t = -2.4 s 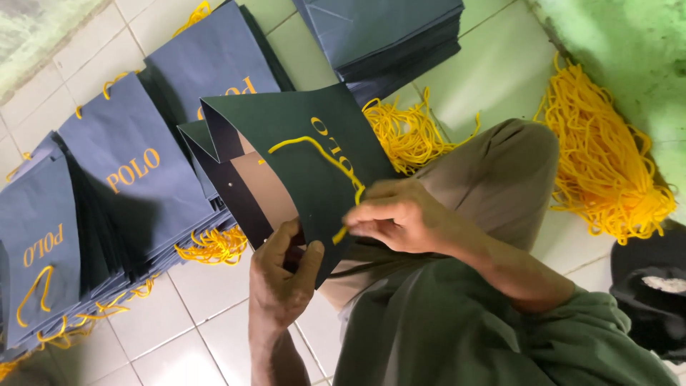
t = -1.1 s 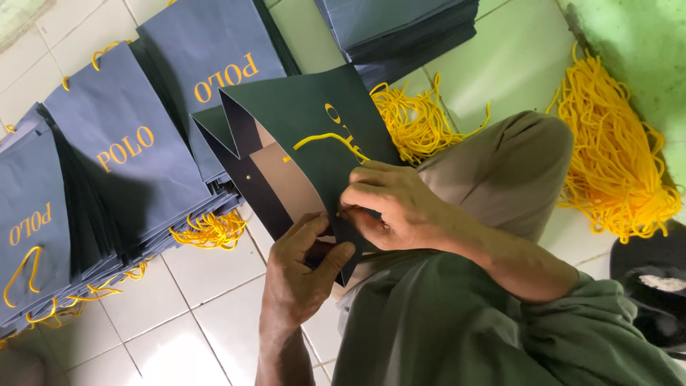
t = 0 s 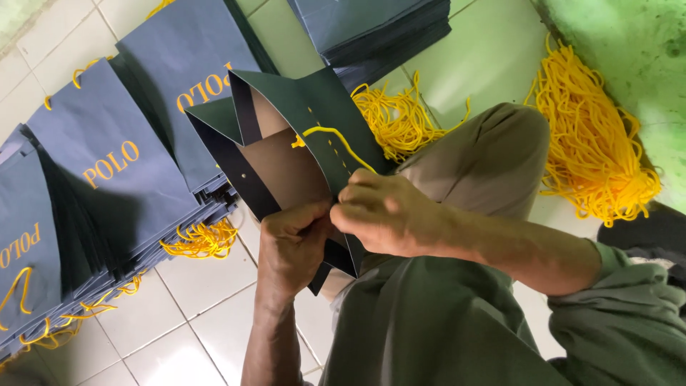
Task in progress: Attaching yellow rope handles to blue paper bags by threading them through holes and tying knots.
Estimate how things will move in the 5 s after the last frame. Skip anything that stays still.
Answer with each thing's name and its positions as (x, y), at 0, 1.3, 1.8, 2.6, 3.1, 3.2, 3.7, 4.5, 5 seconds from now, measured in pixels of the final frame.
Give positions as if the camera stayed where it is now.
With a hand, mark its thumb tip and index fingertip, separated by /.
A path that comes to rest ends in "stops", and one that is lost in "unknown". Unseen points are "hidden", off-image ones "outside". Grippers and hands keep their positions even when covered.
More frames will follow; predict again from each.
dark blue POLO paper bag: (292, 166) (293, 165) (292, 164) (296, 164) (300, 160) (300, 160) (296, 162) (300, 158) (323, 145)
yellow rope handle: (345, 145) (346, 149) (354, 146) (345, 143) (345, 143) (347, 141) (343, 140) (359, 139) (385, 113)
left hand: (326, 214)/(343, 220) (343, 207)/(351, 209) (348, 207)/(349, 217) (365, 232)/(360, 222) (369, 241)/(361, 212) (367, 239)/(360, 214) (343, 224)/(354, 216) (352, 198)/(359, 198) (360, 203)/(370, 201)
right hand: (345, 198)/(339, 222) (366, 201)/(355, 162) (368, 189)/(349, 193) (359, 201)/(350, 169) (364, 212)/(354, 175) (365, 206)/(358, 177) (363, 202)/(352, 168) (368, 203)/(362, 156) (392, 176)/(350, 168)

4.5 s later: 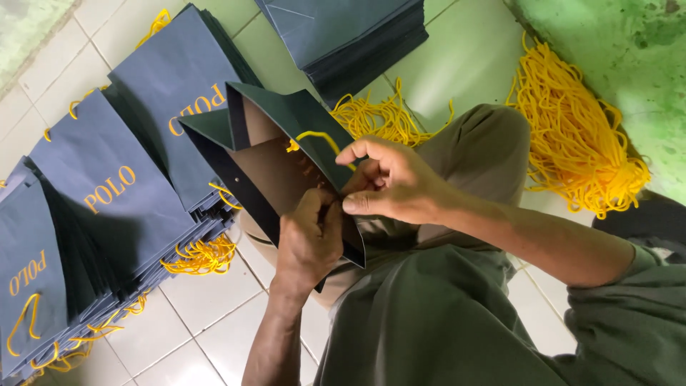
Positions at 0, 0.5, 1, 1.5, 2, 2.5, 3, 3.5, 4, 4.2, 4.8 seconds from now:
dark blue POLO paper bag: (279, 169) (295, 155) (285, 162) (278, 163) (267, 163) (258, 176) (254, 176) (260, 177) (261, 190) stops
yellow rope handle: (334, 146) (352, 117) (340, 141) (332, 141) (327, 141) (314, 148) (309, 149) stops
left hand: (334, 204)/(340, 203) (337, 207)/(347, 205) (316, 194)/(318, 200) (324, 191)/(334, 189) (324, 204)/(330, 204) (309, 204)/(309, 206) (299, 205)/(305, 200) (308, 212)/(317, 215) (322, 227)/(319, 225) (321, 229)/(321, 231) (295, 236)/(298, 235)
right hand: (349, 207)/(341, 162) (368, 178)/(324, 175) (357, 184)/(341, 187) (343, 190)/(331, 184) (331, 198)/(329, 201) (319, 200)/(312, 200) (313, 199)/(309, 207) (310, 212)/(315, 212) (319, 226)/(316, 225) (324, 225)/(321, 221) (318, 215)/(315, 217)

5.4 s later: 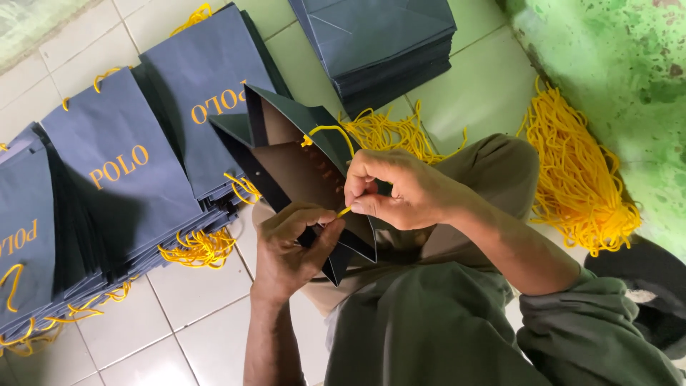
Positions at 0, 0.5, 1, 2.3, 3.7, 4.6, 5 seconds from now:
dark blue POLO paper bag: (295, 167) (300, 161) (305, 144) (292, 125) (315, 164) (315, 171) (318, 170)
yellow rope handle: (347, 139) (353, 146) (396, 127) (227, 125) (270, 163) (280, 185) (285, 188)
yellow rope handle: hidden hidden hidden hidden (387, 149) (337, 183) (375, 180)
left hand: (340, 222)/(333, 218) (355, 219)/(330, 183) (329, 237)/(315, 182) (276, 171)/(235, 115) (339, 190)/(298, 136) (338, 218)/(328, 184) (348, 227)/(341, 182)
right hand: (348, 206)/(357, 197) (357, 181)/(346, 170) (418, 127)/(412, 140) (417, 94)/(417, 91) (403, 130)/(401, 135) (341, 186)/(339, 180) (352, 190)/(355, 186)

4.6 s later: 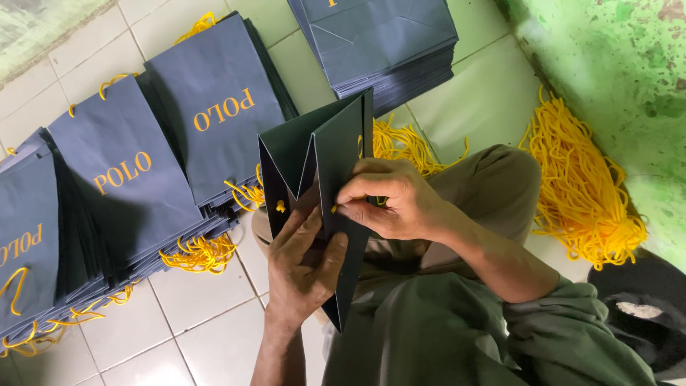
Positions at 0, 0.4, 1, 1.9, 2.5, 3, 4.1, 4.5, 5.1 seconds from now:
dark blue POLO paper bag: (316, 193) (319, 194) (320, 200) (314, 192) (331, 199) (321, 191) (313, 193) stops
yellow rope handle: (281, 207) (286, 212) (280, 222) (280, 218) hidden hidden hidden hidden (281, 202)
yellow rope handle: (339, 207) (378, 205) hidden hidden (337, 200) (334, 187) (330, 193) (323, 193) (328, 205)
left hand: (339, 241)/(330, 206) (349, 252)/(343, 207) (336, 248)/(345, 215) (338, 220)/(340, 216) (322, 211)/(320, 211) (332, 201)/(331, 195) (322, 197)/(323, 199) (312, 192)/(317, 193) (323, 205)/(332, 209)
right hand: (343, 209)/(341, 204) (354, 214)/(357, 211) (353, 212)/(353, 215) (358, 217)/(352, 200) (371, 183)/(372, 189) (368, 190)/(337, 184) (334, 190)/(324, 188) (333, 183)/(323, 190) (326, 202)/(332, 205)

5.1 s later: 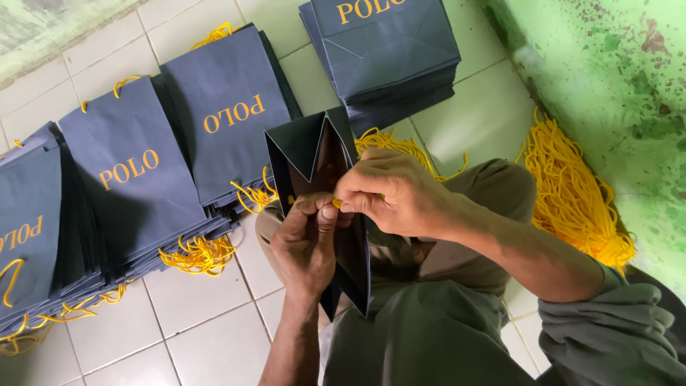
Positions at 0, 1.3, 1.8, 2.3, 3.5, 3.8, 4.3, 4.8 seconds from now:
dark blue POLO paper bag: (322, 193) (319, 193) (326, 193) (333, 196) (306, 190) (301, 192) (289, 180) (291, 186)
yellow rope handle: (290, 199) (284, 201) (293, 204) hidden (271, 198) (258, 192) (238, 182) (231, 196)
yellow rope handle: (337, 203) (347, 207) (354, 205) (353, 202) (350, 181) (322, 185) (372, 171) (349, 182)
left hand: (331, 204)/(340, 209) (343, 214)/(346, 206) (351, 204)/(352, 198) (338, 204)/(344, 207) (350, 231)/(339, 244) (333, 232)/(328, 247) (302, 234)/(294, 235) (311, 232)/(307, 229)
right hand: (336, 199)/(341, 202) (344, 200)/(359, 205) (355, 207)/(363, 204) (356, 191)/(367, 195) (356, 158)/(349, 129) (349, 216)/(340, 194) (467, 173)/(458, 162) (412, 254)/(398, 250)

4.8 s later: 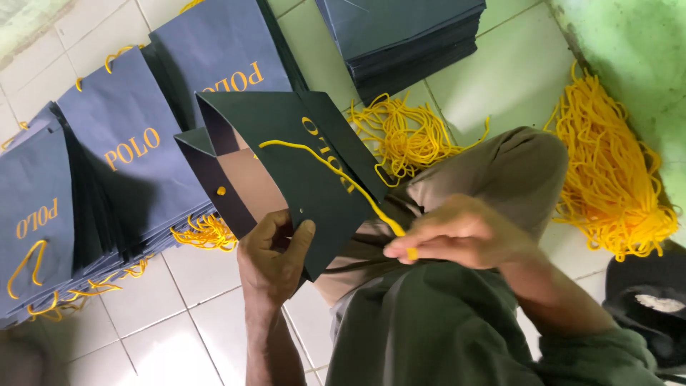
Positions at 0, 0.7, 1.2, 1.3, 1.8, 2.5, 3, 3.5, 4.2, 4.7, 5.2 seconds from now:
dark blue POLO paper bag: (284, 177) (288, 169) (287, 167) (289, 166) (288, 182) (291, 181) (295, 179) (295, 174) (295, 178) (306, 172) (302, 163)
yellow rope handle: (221, 191) (238, 177) (242, 180) (242, 177) (241, 201) (247, 197) (250, 193) (246, 194) (249, 194) (260, 180) (255, 164)
yellow rope handle: (343, 175) (334, 146) (339, 148) (340, 147) (335, 152) (337, 152) (338, 155) (339, 162) (343, 153) (353, 135) (343, 182)
left hand: (308, 225)/(304, 222) (335, 243)/(328, 229) (339, 246)/(336, 228) (341, 242)/(337, 225) (344, 220)/(349, 211) (343, 209)/(351, 214) (344, 212)/(345, 216) (332, 222)/(346, 230) (346, 207)/(348, 202) (336, 205)/(343, 216) (327, 182)/(319, 185)
right hand: (414, 252)/(396, 250) (340, 221)/(340, 211) (350, 217)/(347, 214) (354, 211)/(354, 212) (364, 194)/(353, 206) (362, 203)/(360, 201) (357, 211)/(346, 192) (344, 248)/(334, 195) (380, 211)/(352, 184) (370, 175)/(342, 182) (357, 180)/(366, 185)

